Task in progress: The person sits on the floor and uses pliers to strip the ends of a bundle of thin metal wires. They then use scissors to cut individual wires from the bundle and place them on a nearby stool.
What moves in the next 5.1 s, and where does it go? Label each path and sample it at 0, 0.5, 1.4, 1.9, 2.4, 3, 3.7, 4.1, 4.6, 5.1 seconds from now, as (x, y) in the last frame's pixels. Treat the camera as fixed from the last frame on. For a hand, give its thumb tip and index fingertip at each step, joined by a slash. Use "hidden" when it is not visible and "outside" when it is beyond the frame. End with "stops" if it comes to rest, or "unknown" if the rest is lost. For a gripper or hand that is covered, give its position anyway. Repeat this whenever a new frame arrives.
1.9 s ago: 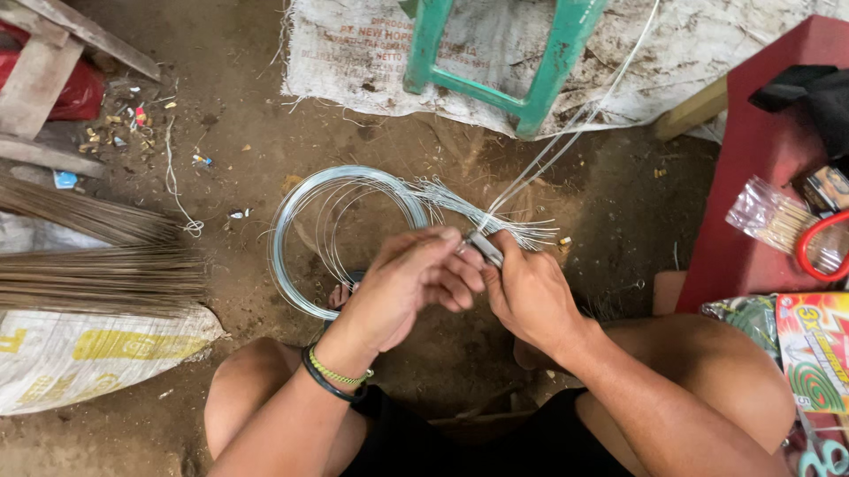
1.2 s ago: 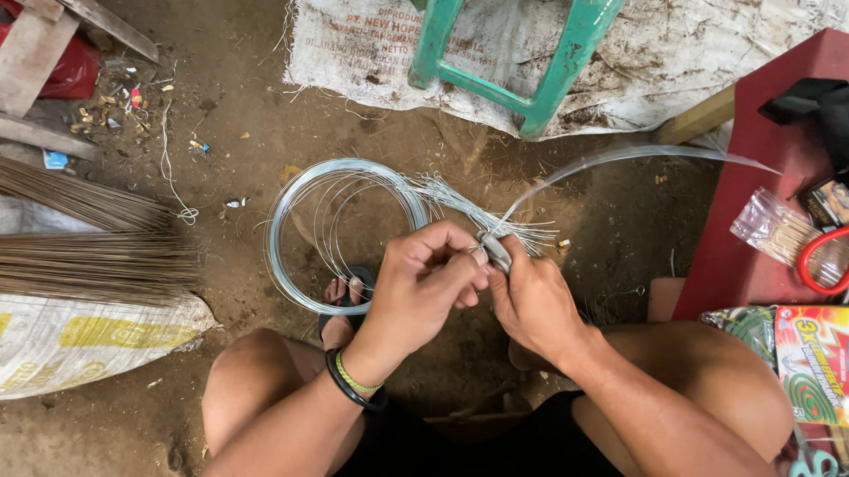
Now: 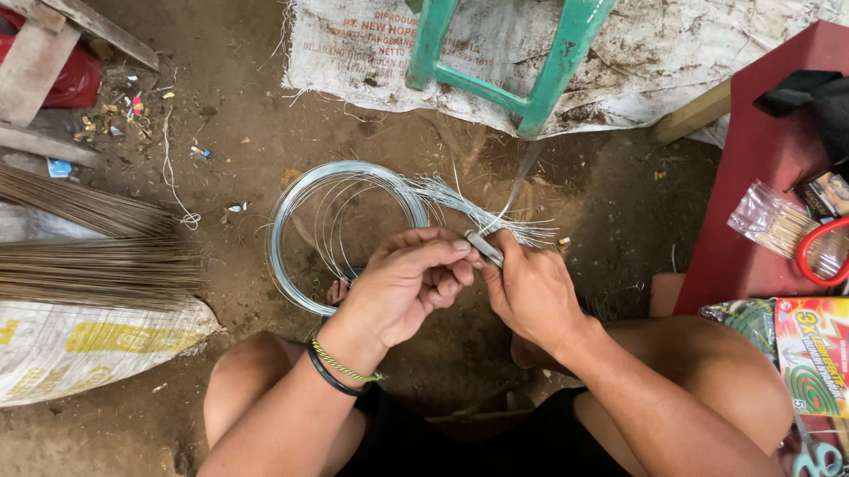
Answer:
gray metal pliers: (488, 250) (489, 249) (495, 246) (494, 260) (500, 264) (498, 260) (489, 252) (489, 254) (491, 248) (497, 258)
looped thin wire piece: (524, 172) (525, 117) (506, 122) (503, 151) (503, 164) (516, 154) (533, 137) (535, 139) (498, 156) (519, 159)
left hand: (459, 242)/(467, 254) (469, 249)/(463, 255) (460, 241)/(457, 245) (462, 243)/(470, 253) (467, 255)/(478, 278) (478, 259)/(478, 275) (471, 259)/(460, 256) (467, 256)/(462, 243) (455, 232)/(464, 244) (465, 248)/(472, 261)
right hand: (482, 258)/(496, 240) (480, 263)/(493, 241) (479, 263)/(483, 251) (483, 275)/(492, 251) (485, 278)/(491, 248) (486, 272)/(500, 256) (482, 267)/(499, 242) (486, 269)/(499, 241) (475, 262)/(478, 250) (483, 272)/(491, 256)

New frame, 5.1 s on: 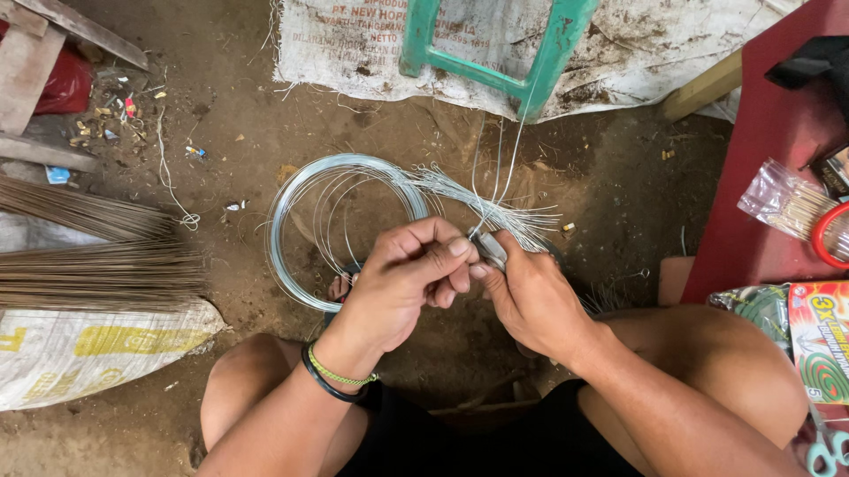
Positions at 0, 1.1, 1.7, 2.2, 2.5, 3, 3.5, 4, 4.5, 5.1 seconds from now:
gray metal pliers: (494, 252) (488, 251) (482, 249) (481, 248) (478, 246) (546, 214) (708, 225) (820, 232) (803, 238) outside
looped thin wire piece: (512, 148) (527, 135) (568, 136) (598, 166) (600, 163) (523, 132) (499, 109) (543, 127) (533, 137) (580, 126)
left hand: (457, 244)/(465, 256) (449, 243)/(471, 268) (462, 251)/(455, 256) (469, 255)/(453, 248) (462, 256)/(443, 254) (432, 217)/(440, 230) (467, 249)/(459, 258) (491, 260)/(478, 270) (488, 265)/(473, 273) (480, 276)/(468, 286)
right hand: (479, 266)/(488, 249) (483, 259)/(487, 241) (476, 263)/(489, 234) (473, 261)/(490, 235) (469, 258)/(479, 228) (537, 233)/(562, 224) outside (772, 261)/(845, 245) (762, 261)/outside (530, 263)/(492, 235)

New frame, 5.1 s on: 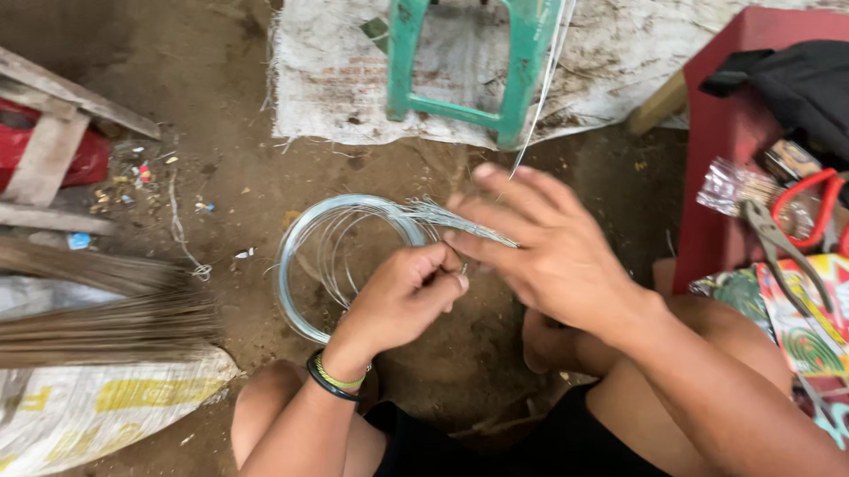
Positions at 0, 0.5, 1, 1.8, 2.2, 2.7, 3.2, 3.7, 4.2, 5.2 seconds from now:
looped thin wire piece: (528, 139) (452, 312) (430, 353) (418, 355) (390, 382) (380, 344) (378, 176) (386, 179) (405, 192) (408, 275)
left hand: (461, 280)/(452, 290) (435, 237)/(440, 232) (454, 248)/(457, 250) (468, 247)/(471, 249) (463, 253)/(473, 245) (452, 245)/(462, 240) (465, 242)/(459, 233) (452, 233)/(458, 227) (423, 210)/(428, 212) (378, 193)/(384, 196)
right hand: (502, 261)/(464, 238) (436, 258)/(447, 237) (469, 248)/(452, 239) (479, 214)/(480, 218) (492, 202)/(496, 211) (495, 233)/(470, 206) (506, 210)/(502, 205) (474, 257)/(473, 252) (460, 275)/(467, 276) (456, 423)/(467, 413)

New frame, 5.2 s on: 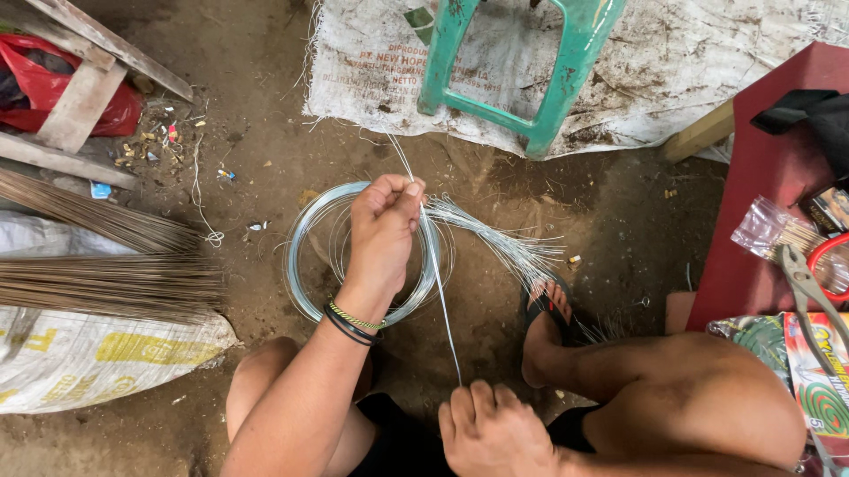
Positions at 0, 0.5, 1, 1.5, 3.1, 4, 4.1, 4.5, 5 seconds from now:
red-handled scissors: (830, 266) (830, 266) (830, 266) (830, 266) outside (540, 279) (541, 276) (529, 277) (513, 291)
looped thin wire piece: (435, 272) (428, 286) (419, 290) (435, 301) (449, 300) (402, 295) (405, 297) (413, 317) (405, 317)
left hand: (417, 185)/(422, 189) (395, 171)/(401, 174) (383, 164)/(384, 165) (412, 190)/(416, 181) (485, 249)/(493, 229) (437, 258)/(450, 237) (440, 262)/(453, 240) (458, 278)/(477, 258) (455, 278)/(474, 261)
right hand: (462, 427)/(475, 419) (457, 440)/(473, 425) (450, 449)/(470, 425) (476, 435)/(500, 405) (845, 208)/outside (530, 307)/(521, 313) (530, 307)/(518, 312) (499, 311)/(514, 315) (498, 324)/(503, 318)

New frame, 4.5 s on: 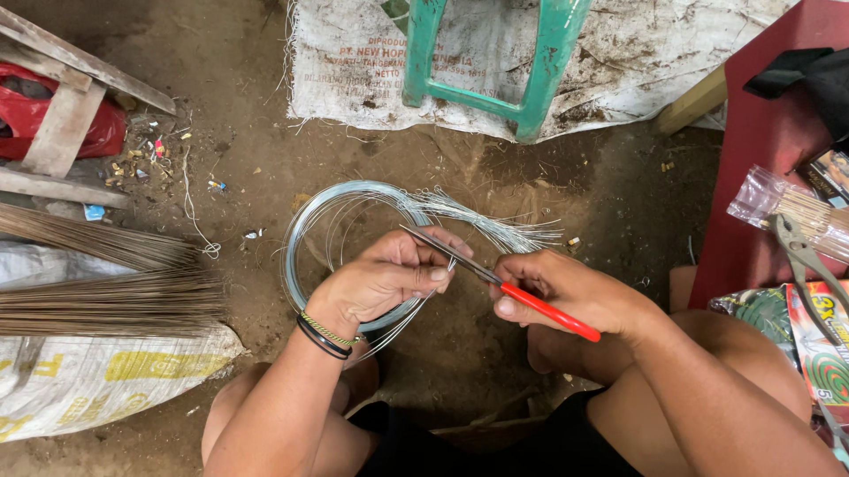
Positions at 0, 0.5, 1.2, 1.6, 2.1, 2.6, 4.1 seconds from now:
red-handled scissors: (501, 284) (491, 295) (637, 184) outside outside stops
looped thin wire piece: (402, 322) (393, 323) (414, 232) (457, 209) (459, 229) (390, 200) (347, 209)
left hand: (445, 279)/(464, 257) (441, 280)/(461, 259) (434, 223)/(436, 212) (401, 173)/(404, 170) (323, 151)/(329, 147) (258, 145)/(275, 125) (273, 137)/(273, 131)
right hand: (490, 309)/(507, 311) (492, 320)/(497, 314) (617, 195)/(644, 174) outside (791, 184)/(778, 150) (487, 260)/(477, 260) (449, 310)/(434, 299)

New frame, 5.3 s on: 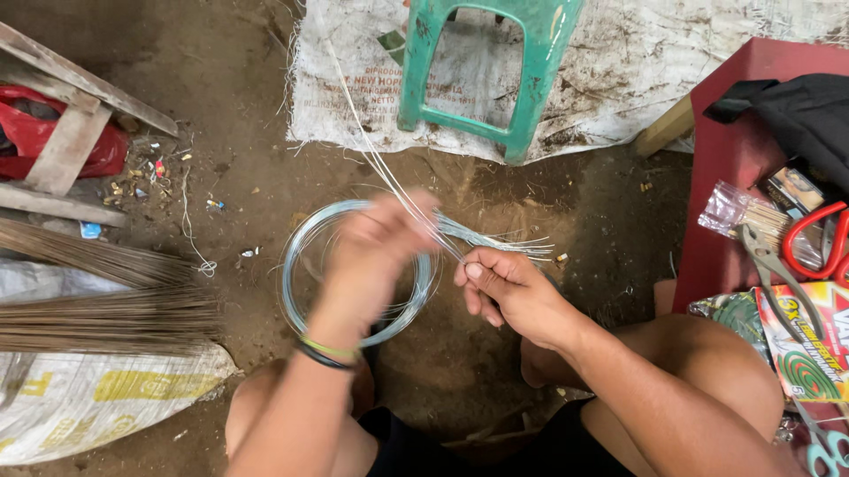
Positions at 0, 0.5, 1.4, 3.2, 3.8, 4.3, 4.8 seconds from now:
red-handled scissors: (820, 241) (820, 241) (820, 241) (826, 232) (619, 233) (484, 262) (483, 263)
looped thin wire piece: (391, 179) (434, 184) (374, 182) (399, 172) (314, 282) (319, 288) (322, 287)
left hand: (425, 230)/(426, 203) (469, 242)/(472, 235) (367, 162)/(369, 153) (404, 179)/(412, 172) (430, 191)/(432, 187) (448, 216)/(448, 213) (452, 226)/(449, 225)
right hand: (468, 268)/(461, 286) (480, 271)/(472, 289) (449, 318)/(445, 323) (832, 216)/outside (603, 212)/(601, 198) (466, 277)/(481, 258) (471, 279)/(492, 273)

